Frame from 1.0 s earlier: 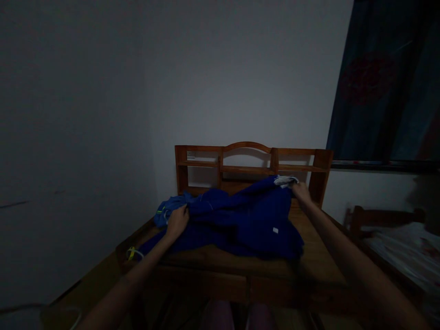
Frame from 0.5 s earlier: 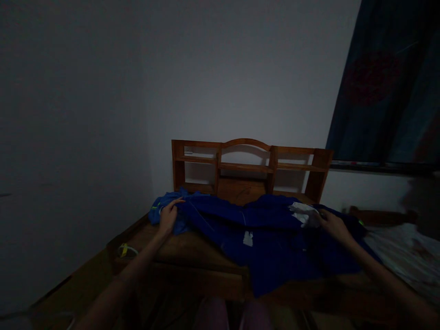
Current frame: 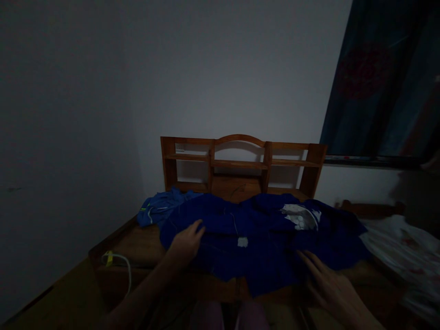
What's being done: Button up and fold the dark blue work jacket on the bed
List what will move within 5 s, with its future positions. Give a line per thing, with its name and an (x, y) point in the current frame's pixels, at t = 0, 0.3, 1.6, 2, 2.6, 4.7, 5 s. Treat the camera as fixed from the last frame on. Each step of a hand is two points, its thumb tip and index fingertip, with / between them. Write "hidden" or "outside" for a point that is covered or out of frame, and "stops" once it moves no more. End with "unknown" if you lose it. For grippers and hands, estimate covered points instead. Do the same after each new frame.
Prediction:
dark blue work jacket with reflective stripes: (261, 238) (259, 240) (280, 280) (378, 251) (430, 235) (273, 205) (258, 200)
left hand: (195, 241)/(207, 230) (251, 304)/(259, 274) unknown
right hand: (314, 279)/(300, 255) (314, 289)/(294, 265) (371, 296)/(362, 287) unknown

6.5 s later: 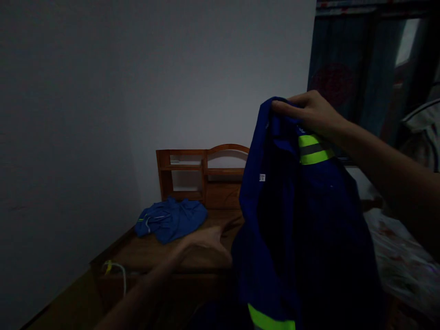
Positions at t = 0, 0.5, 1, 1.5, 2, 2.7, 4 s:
dark blue work jacket with reflective stripes: (302, 225) (302, 213) (304, 223) (307, 228) (289, 228) (252, 225) (261, 226)
left hand: (229, 258)/(241, 217) (254, 284)/(235, 240) (255, 238)/(251, 226) (263, 251)/(261, 246) (212, 194)/(211, 194) (182, 142)/(180, 142) unknown
right hand: (275, 106)/(280, 123) (296, 82)/(315, 104) (285, 91)/(310, 107) (284, 102)/(309, 114) unknown

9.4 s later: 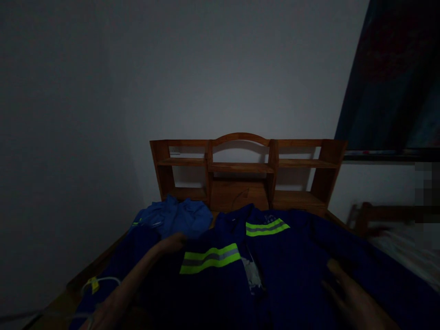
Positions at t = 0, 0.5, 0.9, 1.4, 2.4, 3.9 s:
dark blue work jacket with reflective stripes: (237, 265) (232, 259) (230, 266) (237, 254) (249, 262) (240, 267)

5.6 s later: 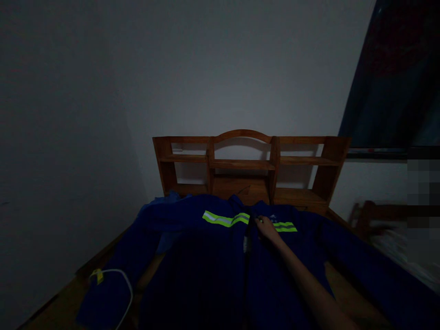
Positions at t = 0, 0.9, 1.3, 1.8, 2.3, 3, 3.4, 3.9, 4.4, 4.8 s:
dark blue work jacket with reflective stripes: (241, 261) (243, 262) (247, 259) (248, 259) (247, 259) (244, 245) (245, 245) (248, 248) (247, 251) (248, 254)
right hand: (255, 219)/(254, 224) (257, 220)/(251, 227) (267, 231)/(266, 221) (268, 230)/(268, 220) (268, 229)/(268, 218) (255, 231)/(249, 231) (253, 225)/(248, 221) (254, 224)/(250, 224) stops

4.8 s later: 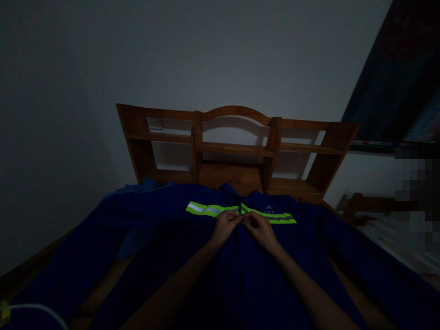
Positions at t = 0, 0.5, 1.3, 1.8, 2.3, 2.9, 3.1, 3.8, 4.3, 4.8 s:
dark blue work jacket with reflective stripes: (239, 255) (238, 256) (240, 258) (241, 259) (238, 258) (238, 255) (238, 258) (243, 236) (244, 244) (243, 247)
left hand: (242, 216)/(240, 218) (240, 218)/(237, 217) (246, 219)/(238, 212) (243, 224)/(240, 216) (239, 222)/(237, 219) (198, 224)/(193, 203) (190, 224)/(194, 211) (202, 187)/(201, 173) (242, 227)/(240, 219) (224, 278)/(237, 277)
right hand: (246, 222)/(243, 220) (246, 221)/(243, 218) (247, 216)/(246, 218) (246, 218)/(246, 222) (257, 214)/(254, 215) (300, 234)/(313, 233) (306, 235)/(310, 235) (290, 194)/(296, 186) (255, 224)/(249, 224) (257, 223)/(252, 223)

